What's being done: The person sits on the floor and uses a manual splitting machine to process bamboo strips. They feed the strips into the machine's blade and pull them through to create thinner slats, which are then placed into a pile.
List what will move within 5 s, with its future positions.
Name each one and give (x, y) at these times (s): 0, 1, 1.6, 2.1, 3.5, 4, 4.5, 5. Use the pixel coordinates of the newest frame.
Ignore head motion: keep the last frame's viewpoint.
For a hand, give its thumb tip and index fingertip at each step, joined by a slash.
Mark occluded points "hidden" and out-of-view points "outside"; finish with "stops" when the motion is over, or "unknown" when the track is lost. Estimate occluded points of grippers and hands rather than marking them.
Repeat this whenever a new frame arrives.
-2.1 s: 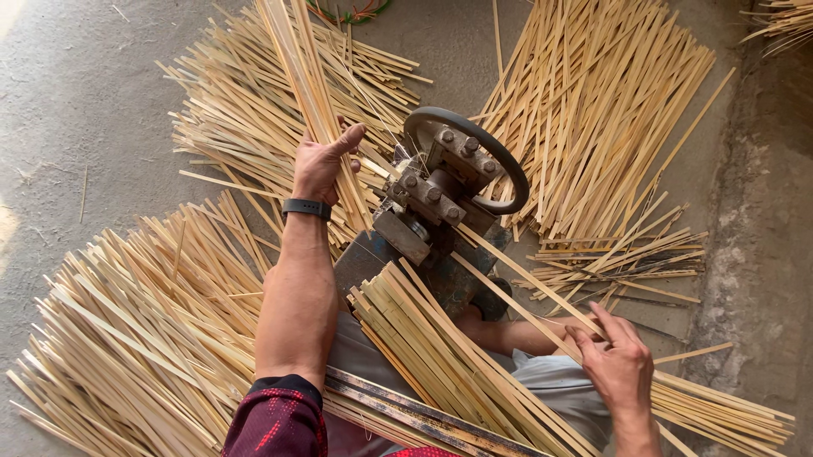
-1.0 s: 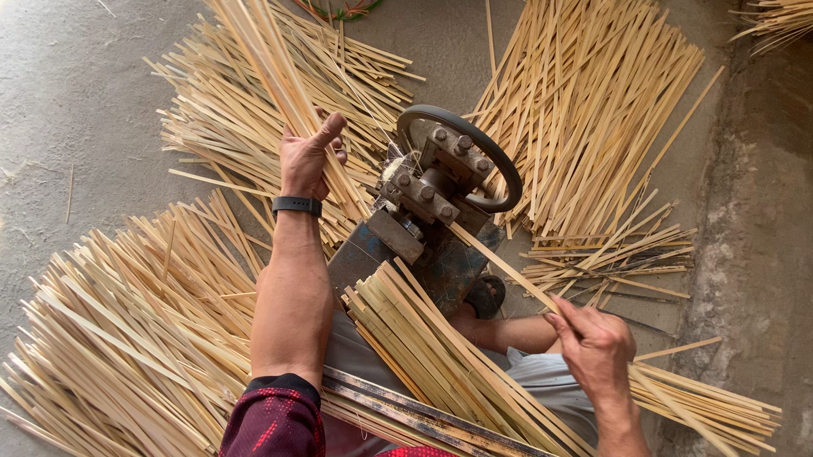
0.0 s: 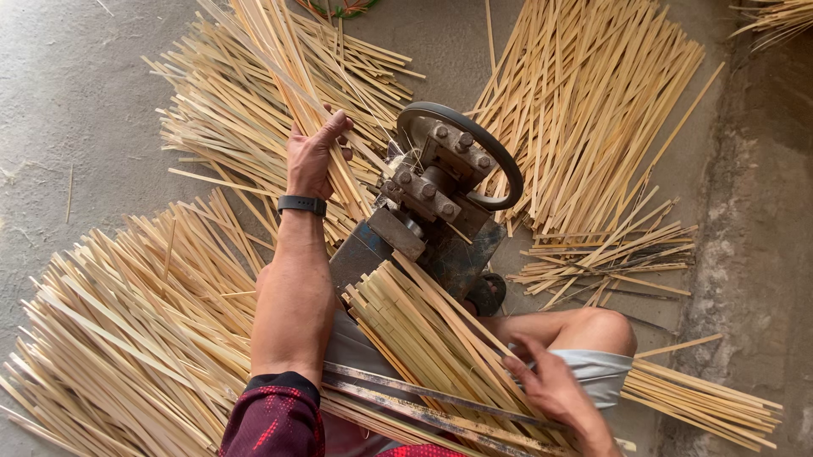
bundle of thin bamboo slats: (295, 89) (293, 83) (280, 91) (258, 86) (300, 89) (264, 88) (297, 90) (252, 90)
bundle of greenish bamboo strips: (455, 362) (471, 366) (475, 367) (467, 367) stops
single bamboo strip: hidden hidden (533, 360) (601, 348) hidden hidden hidden hidden
single bamboo strip: hidden hidden hidden hidden (531, 338) (582, 324) (361, 161) hidden
left hand: (340, 114)/(329, 104) (336, 111)/(326, 102) (314, 105)/(315, 101) (296, 102)/(297, 96) (333, 113)/(329, 105) (319, 117)/(309, 106) (336, 118)/(326, 104) (297, 107)/(297, 99)
right hand: (506, 356)/(513, 336) (484, 381)/(491, 327) (522, 375)/(518, 344) (577, 329)/(580, 318) (544, 346)/(542, 345) (545, 307)/(543, 293) (516, 372)/(517, 359) (585, 349)/(585, 338)

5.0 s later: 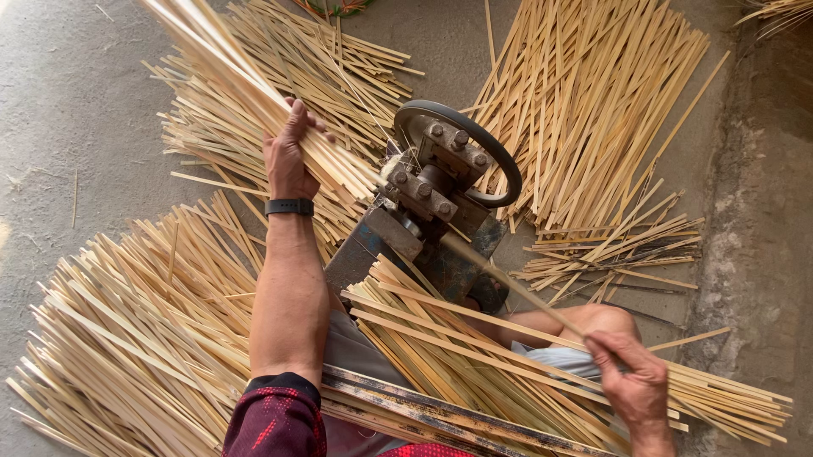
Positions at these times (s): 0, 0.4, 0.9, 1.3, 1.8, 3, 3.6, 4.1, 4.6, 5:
bundle of thin bamboo slats: (252, 91) (284, 92) (299, 98) (297, 93) (244, 83) (253, 84) (308, 99) (252, 83) (289, 56) (261, 73)
single bamboo strip: (584, 336) (590, 325) (506, 261) (284, 125) hidden hidden hidden hidden hidden hidden
single bamboo strip: hidden hidden hidden (569, 334) (581, 316) hidden hidden hidden hidden hidden
single bamboo strip: hidden hidden hidden hidden hidden (584, 325) (314, 128) hidden hidden hidden
single bamboo strip: hidden hidden hidden hidden hidden hidden (539, 359) (586, 323) (380, 157) hidden
left hand: (297, 108)/(296, 100) (332, 128)/(317, 112) (341, 131)/(333, 119) (333, 122)/(314, 114) (306, 117)/(303, 116) (316, 123)/(316, 118) (343, 132)/(323, 117) (312, 118)/(295, 117) (353, 129)/(349, 120) (328, 120)/(334, 120)
right hand: (590, 346)/(589, 335) (565, 311)/(565, 299) (557, 317)/(570, 298) (582, 345)/(579, 336) (564, 311)/(568, 299) (591, 329)/(590, 327) (541, 362)/(536, 360) (595, 326)/(592, 319) (539, 346)/(540, 331) (586, 345)/(586, 336)

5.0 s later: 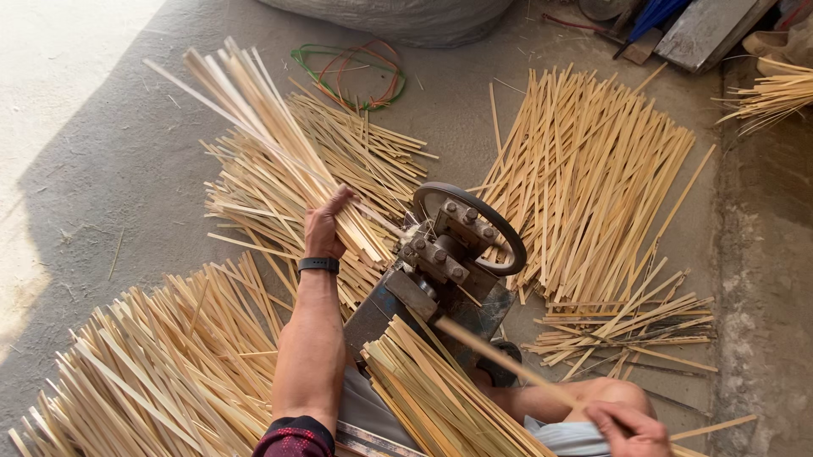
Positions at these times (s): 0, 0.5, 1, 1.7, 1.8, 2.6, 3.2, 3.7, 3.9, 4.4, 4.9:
bundle of thin bamboo slats: (286, 150) (304, 147) (320, 140) (244, 134) (258, 138) (84, 287) (141, 389) hidden hidden hidden hidden
bundle of greenish bamboo strips: (451, 406) (451, 406) (451, 406) (451, 406) (451, 406) (410, 425) (440, 411) (465, 427) stops
single bamboo strip: (565, 397) (576, 373) (282, 118) hidden hidden hidden hidden hidden hidden hidden hidden
single bamboo strip: hidden hidden hidden hidden hidden hidden hidden (553, 399) (586, 399) (454, 294) (252, 120)
left hand: (341, 189)/(346, 189) (353, 199)/(352, 190) (360, 197)/(359, 186) (311, 179)/(306, 170) (319, 181)/(310, 169) (164, 330)/(144, 329) (200, 391)/(118, 402) outside/(368, 401) (353, 455)/(374, 423) (368, 348)/(363, 318) (330, 182)/(336, 177)
right hand: (591, 412)/(591, 402) (565, 365)/(569, 357) (522, 439)/(518, 425) (510, 401)/(512, 381) (495, 398)/(498, 377) (473, 403)/(479, 387) (481, 402)/(487, 386) (530, 393)/(528, 379) (553, 378)/(557, 366) (517, 356)/(526, 340) (480, 406)/(482, 398)

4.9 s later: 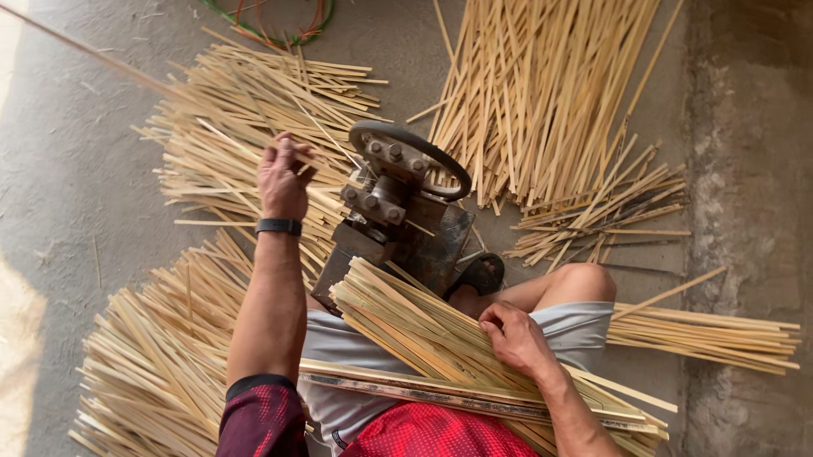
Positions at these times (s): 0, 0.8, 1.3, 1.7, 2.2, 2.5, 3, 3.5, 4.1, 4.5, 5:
bundle of thin bamboo slats: (178, 95) (238, 106) (258, 97) (227, 93) (228, 108) (256, 102) (239, 106) (207, 113) (254, 120) (225, 114) (244, 127)
single bamboo strip: hidden (587, 308) (418, 219) (133, 89) hidden hidden hidden hidden hidden hidden hidden
single bamboo strip: hidden hidden hidden (550, 326) (552, 290) (405, 214) (147, 89) hidden hidden hidden hidden
single bamboo strip: hidden hidden hidden hidden hidden hidden (529, 340) (599, 316) (401, 220) (152, 97) hidden
single bamboo strip: hidden hidden hidden hidden hidden hidden hidden hidden hidden (551, 311) (565, 298)
left hand: (281, 141)/(288, 135) (287, 169)/(293, 179) (299, 158)/(315, 164) (276, 154)/(296, 157) (295, 164)/(303, 170) (305, 159)/(316, 168) (288, 156)/(301, 164) (263, 163)/(279, 165) (300, 165)/(311, 172) (269, 154)/(288, 159) (297, 164)/(301, 167)
right hand: (483, 325)/(485, 317) (560, 294)/(562, 293) (510, 300)/(512, 295) (516, 322)/(514, 322) (523, 290)/(522, 271) (492, 335)/(494, 325) (500, 343)/(507, 333) (583, 307)/(585, 304) (515, 302)/(520, 288) (545, 314)/(544, 309) (545, 287)/(548, 282)

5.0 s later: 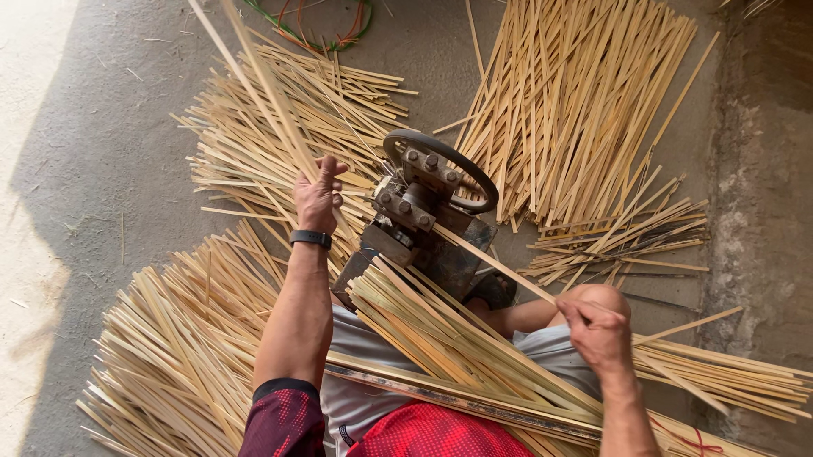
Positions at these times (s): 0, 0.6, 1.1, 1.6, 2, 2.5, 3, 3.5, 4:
bundle of thin bamboo slats: (280, 117) (311, 119) (261, 116) (306, 119) (267, 113) (300, 121) (298, 117) (271, 119) (300, 124)
single bamboo strip: (578, 317) (316, 159) hidden hidden hidden hidden hidden hidden hidden
single bamboo strip: hidden (522, 349) (592, 319) (415, 212) hidden hidden hidden hidden hidden
single bamboo strip: hidden hidden hidden hidden (587, 327) (443, 224) (223, 86) hidden hidden
single bamboo strip: hidden hidden hidden hidden hidden hidden (539, 351) (554, 328) (558, 298)
left hand: (327, 158)/(328, 161) (337, 151)/(346, 157) (296, 151)/(309, 157) (340, 156)/(340, 159) (303, 145)/(313, 150) (342, 158)/(340, 158) (333, 148)/(338, 156) (305, 145)/(311, 152) (350, 163)/(339, 157)
right hand: (559, 305)/(562, 300) (499, 341)/(498, 336) (572, 316)/(577, 305) (506, 339)/(508, 335) (583, 326)/(582, 323) (532, 302)/(541, 287) (507, 337)/(507, 330) (544, 329)/(541, 318) (535, 298)/(543, 279)

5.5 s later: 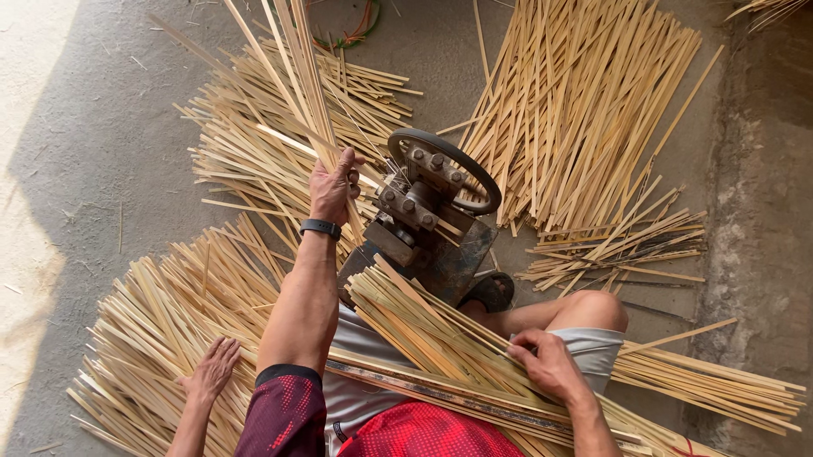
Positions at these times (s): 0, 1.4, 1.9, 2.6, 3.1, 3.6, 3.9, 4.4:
bundle of thin bamboo slats: (313, 114) (314, 120) (299, 113) (302, 109) (259, 114) (296, 116) (300, 113) (279, 110)
single bamboo strip: hidden (523, 281) (237, 80) hidden hidden hidden hidden hidden
single bamboo strip: hidden (554, 345) (597, 335) (371, 190) hidden hidden hidden hidden
single bamboo strip: hidden hidden hidden hidden (588, 334) (473, 248) (342, 178) hidden
single bamboo strip: hidden hidden hidden hidden hidden hidden (519, 376) (566, 334)
left hand: (348, 151)/(347, 154) (354, 164)/(348, 161) (332, 150)/(335, 156) (339, 152)/(339, 155) (301, 148)/(305, 154) (338, 159)/(333, 156) (340, 153)/(336, 154) (320, 148)/(319, 151)
right hand: (512, 350)/(511, 346) (542, 316)/(564, 293) (578, 325)/(576, 320) (495, 353)/(497, 348) (579, 329)/(580, 326) (531, 315)/(540, 297) (492, 372)/(493, 359) (558, 343)/(555, 329)

